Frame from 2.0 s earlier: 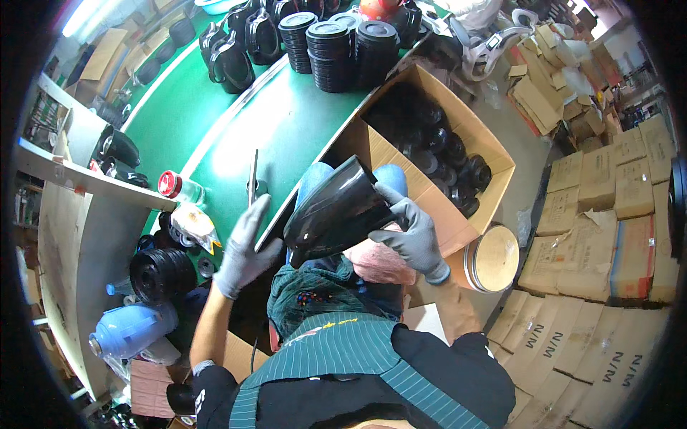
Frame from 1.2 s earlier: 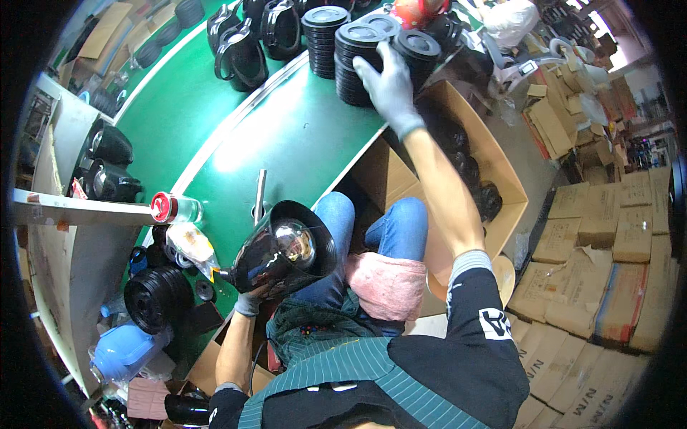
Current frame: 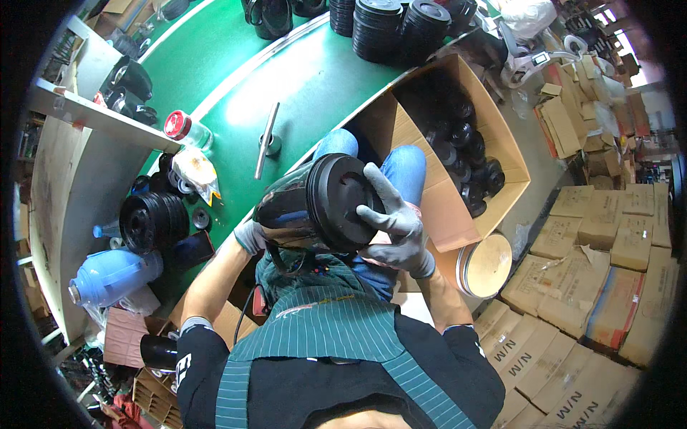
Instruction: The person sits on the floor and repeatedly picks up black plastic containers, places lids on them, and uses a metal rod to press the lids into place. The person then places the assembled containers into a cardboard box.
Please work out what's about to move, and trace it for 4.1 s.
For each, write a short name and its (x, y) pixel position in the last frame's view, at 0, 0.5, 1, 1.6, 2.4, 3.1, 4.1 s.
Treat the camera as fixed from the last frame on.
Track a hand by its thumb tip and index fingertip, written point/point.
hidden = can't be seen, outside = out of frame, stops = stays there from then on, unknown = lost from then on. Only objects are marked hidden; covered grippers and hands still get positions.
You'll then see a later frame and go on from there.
glossy black plastic jug: (301, 209) (312, 212) (323, 216) (331, 214) (316, 219) (347, 220) (343, 232)
round black lid: (343, 202) (371, 214) (381, 221) (399, 208) (379, 226) (415, 221) (352, 219)
metal T-handle rod tool: (267, 142) (267, 142) (267, 142) (267, 142) (267, 142) (267, 142) (362, 185)
left hand: (294, 216)/(312, 198) (245, 177)/(295, 187) (290, 202)/(310, 197) (299, 213)/(308, 186) (273, 200)/(283, 188) (309, 207)/(311, 185) (350, 201)/(368, 175)
right hand: (360, 254)/(355, 212) (375, 263)/(385, 180) (375, 252)/(389, 175) (391, 235)/(392, 179) (367, 257)/(396, 181) (419, 193)/(399, 167) (422, 168)/(388, 154)

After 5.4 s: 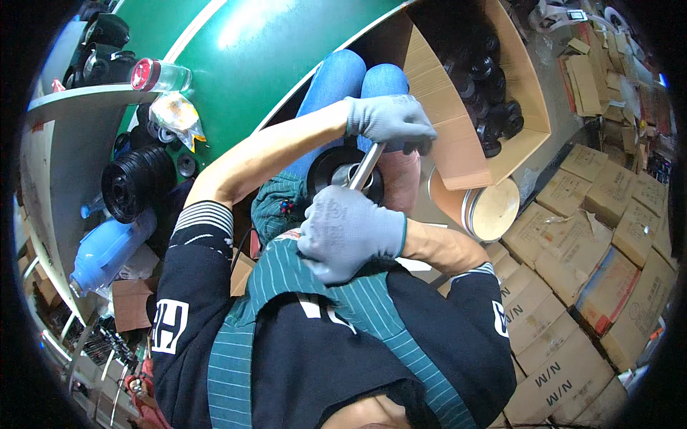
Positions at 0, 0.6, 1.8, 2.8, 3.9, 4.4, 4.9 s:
glossy black plastic jug: (333, 187) (332, 188) outside outside stops
round black lid: (343, 177) (339, 155) hidden hidden hidden hidden hidden
metal T-handle rod tool: (365, 168) (248, 56) (238, 69) stops
glossy black plastic jug: hidden hidden (95, 66) (122, 2) (283, 111) (264, 119) (265, 107)
left hand: (437, 140)/(423, 147) (249, 70)/(258, 87) outside (125, 9)/outside (248, 118)/(248, 94) (249, 118)/(259, 102) (251, 125)/(258, 107)
right hand: (313, 262)/(328, 243) (336, 200)/(362, 145) (411, 101)/(364, 98) (376, 100)/(339, 102) (340, 171)/(353, 142) outside outside

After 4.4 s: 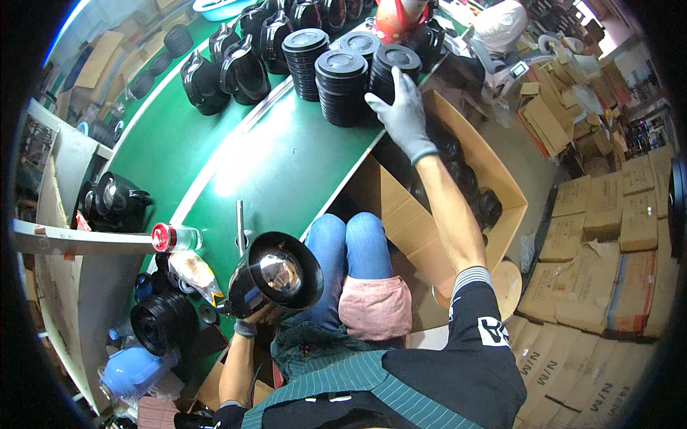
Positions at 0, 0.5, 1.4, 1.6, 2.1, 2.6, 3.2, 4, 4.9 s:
glossy black plastic jug: (270, 279) (270, 266) (292, 306) (292, 319) (306, 322) (308, 317) (303, 338) (295, 351) (314, 344)
round black lid: (398, 58) (401, 59) (332, 310) (343, 309) (363, 286) (368, 312) (365, 300) (348, 332) (370, 308)
left hand: (258, 279)/(264, 263) (261, 285)/(263, 267) (299, 324)/(308, 296) (263, 305)/(286, 286) (260, 302)/(259, 291) (275, 291)/(273, 274) (261, 316)/(254, 297) (265, 313)/(256, 292) (272, 323)/(273, 303)
right hand: (365, 98)/(395, 67) (386, 70)/(412, 46) (349, 343)/(329, 301) (355, 341)/(341, 298) (361, 266)/(346, 247) (372, 316)/(356, 265) (361, 299)/(356, 268) (370, 327)/(347, 264) (360, 266)/(337, 264)

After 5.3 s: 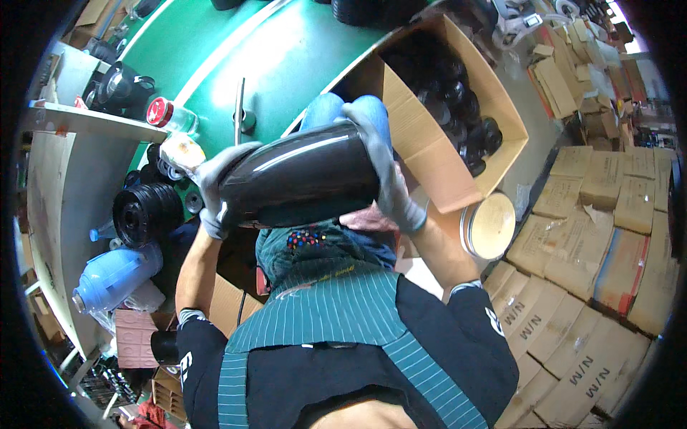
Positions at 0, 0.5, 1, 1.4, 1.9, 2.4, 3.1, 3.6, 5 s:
metal T-handle rod tool: (239, 114) (239, 114) (239, 114) (253, 97) (353, 136) (332, 154) (362, 144) hidden (349, 160)
glossy black plastic jug: (301, 177) (295, 180) (373, 169) (345, 201) stops
round black lid: (370, 158) (367, 154) (385, 132) (360, 159) stops
left hand: (256, 175)/(255, 148) (255, 177)/(255, 154) (309, 191)/(327, 168) (259, 113)/(247, 94) (350, 175)/(343, 113) (312, 116)/(316, 97) (418, 115)/(426, 107) (359, 179)/(333, 178) (328, 134)/(319, 140)
right hand: (383, 144)/(353, 111) (385, 169)/(367, 110) (376, 145)/(378, 117) (401, 136)/(376, 110) (358, 110)/(341, 106) (403, 154)/(381, 173) (310, 205)/(311, 204) (369, 83)/(328, 85) (414, 164)/(390, 145)

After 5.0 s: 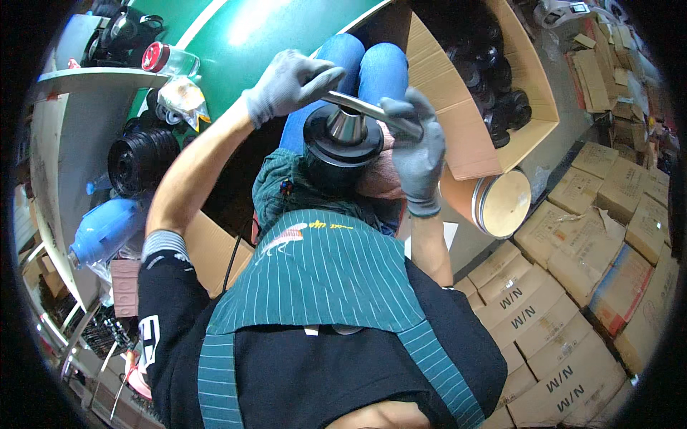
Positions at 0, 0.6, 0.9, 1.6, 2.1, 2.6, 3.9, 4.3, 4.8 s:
metal T-handle rod tool: (356, 107) (253, 58) stops
glossy black plastic jug: (337, 175) (338, 156) (344, 77) outside outside stops
round black lid: (343, 135) (340, 140) (408, 47) hidden hidden hidden hidden hidden hidden
left hand: (337, 77)/(327, 83) (251, 77)/(235, 67) (288, 131)/(283, 109) outside outside outside outside unknown
right hand: (432, 122)/(408, 96) (354, 200)/(361, 143) (420, 90)/(404, 79) (403, 85)/(366, 76) (422, 39)/(385, 29) outside outside outside outside

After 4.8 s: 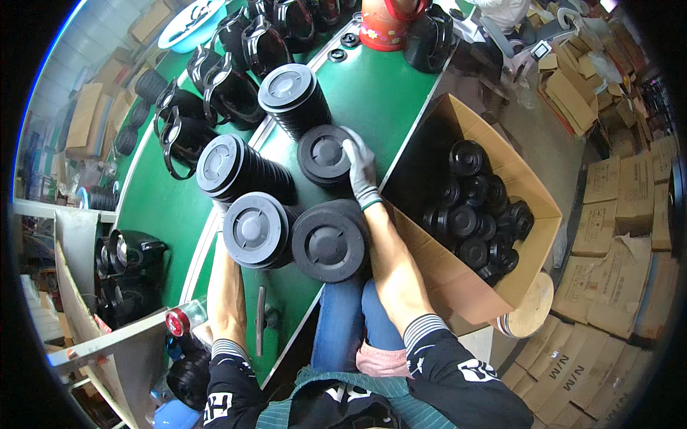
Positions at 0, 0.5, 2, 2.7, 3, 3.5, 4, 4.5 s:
tall stack of black lids: (262, 230) (239, 263) stops
tall stack of black lids: (331, 240) (300, 281) stops
short stack of black lids: (328, 157) (298, 179) (309, 206) stops
small stack of black lids: hidden hidden hidden (363, 137) (292, 197) (283, 186) (273, 195) (273, 195)
right hand: (348, 139)/(347, 128) (313, 162)/(315, 148) (418, 221)/(452, 202) (379, 173)/(377, 143) (327, 217)/(290, 211) (304, 219)/(290, 207) (434, 158)/(436, 150) (472, 170)/(467, 178)

